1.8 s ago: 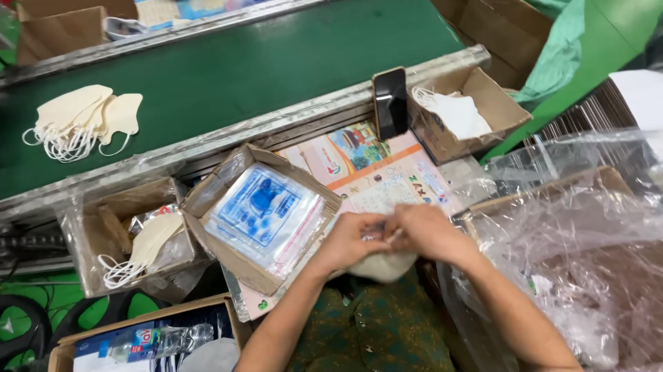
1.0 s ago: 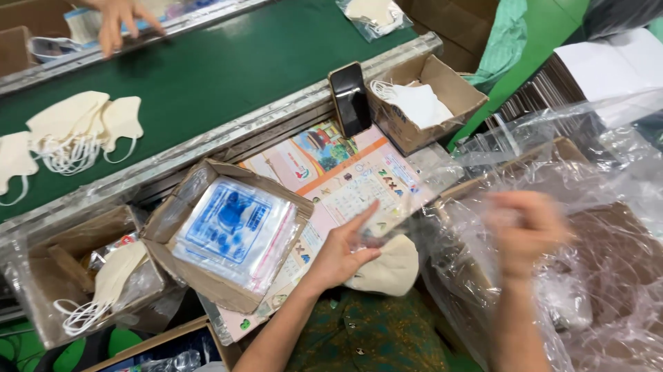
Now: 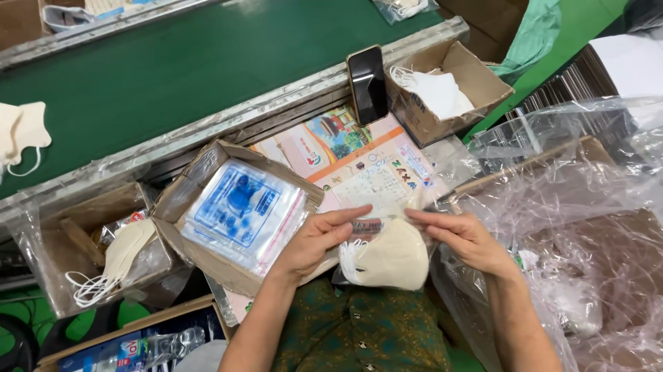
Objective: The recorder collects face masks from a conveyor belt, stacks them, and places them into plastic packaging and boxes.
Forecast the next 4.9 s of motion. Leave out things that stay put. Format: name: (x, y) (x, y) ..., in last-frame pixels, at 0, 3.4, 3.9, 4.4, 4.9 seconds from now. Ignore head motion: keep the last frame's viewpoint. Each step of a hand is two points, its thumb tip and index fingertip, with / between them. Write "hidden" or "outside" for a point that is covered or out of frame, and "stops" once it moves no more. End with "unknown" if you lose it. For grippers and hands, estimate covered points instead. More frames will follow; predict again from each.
cream mask stack in clear bag: (385, 255) (425, 16) stops
stack of cream masks: (19, 130) (21, 110) (244, 129) (356, 187) (347, 229)
left hand: (353, 228)/(369, 210) (93, 115)/(15, 79) (231, 146)/(233, 119) (351, 227)/(339, 193) (365, 250)/(342, 214)

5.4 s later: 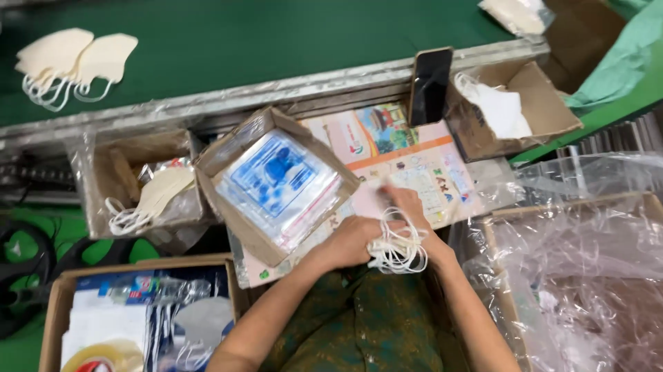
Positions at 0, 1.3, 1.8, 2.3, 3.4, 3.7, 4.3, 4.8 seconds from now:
stack of cream masks: (392, 240) (369, 191) (393, 195) (395, 229) (434, 271) (443, 283) (434, 247) (434, 247)
clear plastic bag: hidden (374, 167) (396, 190) (391, 215) (436, 260) (449, 269) (435, 236) (435, 236)
left hand: (381, 246)/(396, 230) (369, 200)/(369, 167) (394, 223)/(397, 192) (395, 211)/(403, 191) (436, 253)/(461, 214) (450, 259)/(472, 218) (433, 231)/(435, 179) (434, 232)/(435, 179)
right hand: (380, 231)/(386, 187) (386, 188)/(386, 171) (399, 221)/(409, 204) (405, 220)/(408, 205) outside (487, 238)/(500, 226) outside (487, 253)/(494, 213)

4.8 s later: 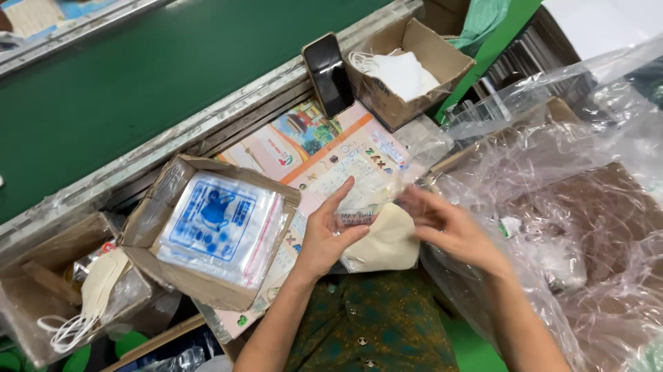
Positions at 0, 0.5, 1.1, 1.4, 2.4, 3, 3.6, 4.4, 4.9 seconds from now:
stack of cream masks: (381, 240) (376, 257) (319, 120) (325, 3) (325, 3) (325, 3) (325, 3) hidden hidden
clear plastic bag: (378, 229) (373, 253) (318, 111) (327, 2) (327, 2) (327, 2) (327, 2) hidden hidden
stack of white masks: (402, 74) (402, 74) (402, 74) (402, 74) (393, 79) (393, 77) (391, 74) (311, 183) (294, 208)
left hand: (366, 231)/(351, 180) (317, 226)/(331, 219) (217, 177)/(198, 159) (221, 182)/(204, 162) (257, 198)/(248, 178) (275, 197)/(269, 176) (279, 199)/(273, 178) (272, 175)/(287, 157) (278, 190)/(298, 174)
right hand: (421, 231)/(416, 191) (417, 219)/(403, 214) (353, 110)/(361, 99) (344, 103)/(342, 83) (392, 93)/(419, 83) (391, 83)/(404, 73) (393, 80)/(409, 65) (340, 181)/(351, 129) (319, 227)/(325, 168)

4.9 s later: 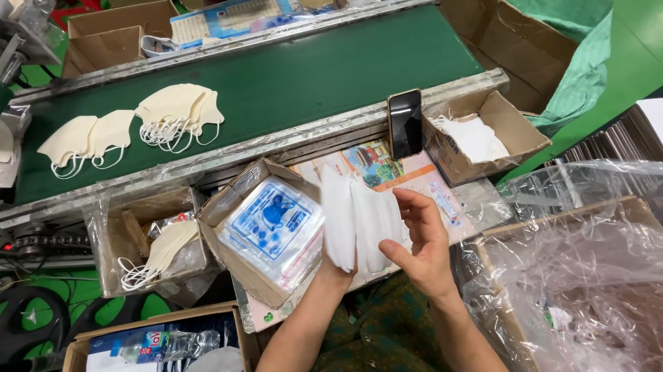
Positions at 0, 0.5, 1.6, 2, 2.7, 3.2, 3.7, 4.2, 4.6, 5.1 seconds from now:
stack of white masks: (360, 222) (367, 222) (380, 220) (383, 219) (404, 181) (402, 176) (394, 178) stops
few white masks: hidden hidden hidden hidden (393, 217) (358, 206) (459, 137) (470, 140) stops
stack of cream masks: (88, 137) (88, 137) (88, 137) (88, 137) (88, 137) (88, 137) (88, 137) (88, 137) (148, 106) (327, 214)
left hand: (344, 205)/(365, 196) (342, 204)/(367, 194) (354, 196)/(380, 191) (355, 198)/(380, 192) (369, 207)/(374, 194) (347, 200)/(345, 187) (357, 191)/(341, 162) (202, 129)/(157, 99) (180, 121)/(152, 104) (315, 219)/(311, 190)
right hand: (382, 244)/(398, 193) (382, 241)/(400, 195) (388, 227)/(400, 193) (386, 229)/(393, 197) (424, 190)/(438, 167) (412, 175)/(443, 160) (475, 138)/(490, 129) (460, 135)/(463, 123) (417, 127)/(423, 113) (335, 215)/(335, 173)

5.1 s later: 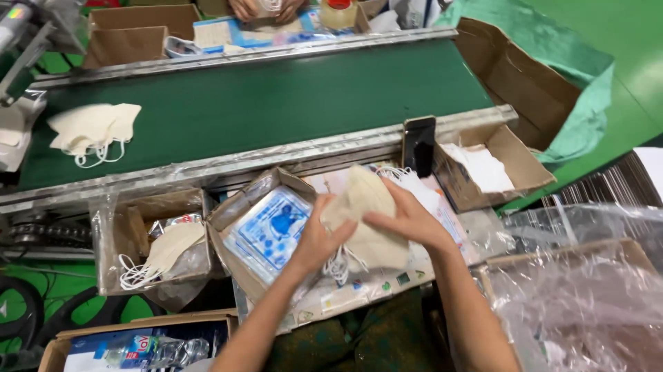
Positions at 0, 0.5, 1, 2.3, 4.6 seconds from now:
stack of cream masks: (365, 219) (420, 240) (378, 276) (404, 258) hidden
left hand: (347, 223)/(343, 195) (400, 295)/(390, 245) (388, 293)/(373, 253) (316, 240)/(314, 237) (486, 303)/(496, 287)
right hand: (370, 221)/(369, 181) (433, 245)/(443, 225) (380, 287)/(379, 260) (390, 274)/(399, 252) (498, 300)/(494, 285)

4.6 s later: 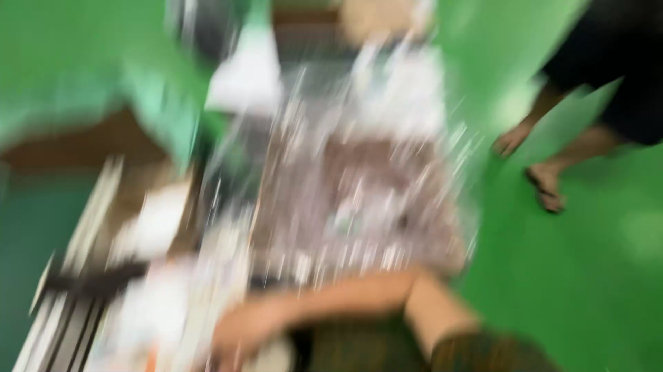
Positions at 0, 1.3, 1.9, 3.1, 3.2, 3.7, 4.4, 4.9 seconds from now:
left hand: (241, 346)/(235, 325) outside outside outside outside outside unknown
right hand: (230, 344)/(222, 337) (228, 263)/(226, 249) (198, 366)/(175, 362) outside outside outside (188, 367)/(184, 366) outside

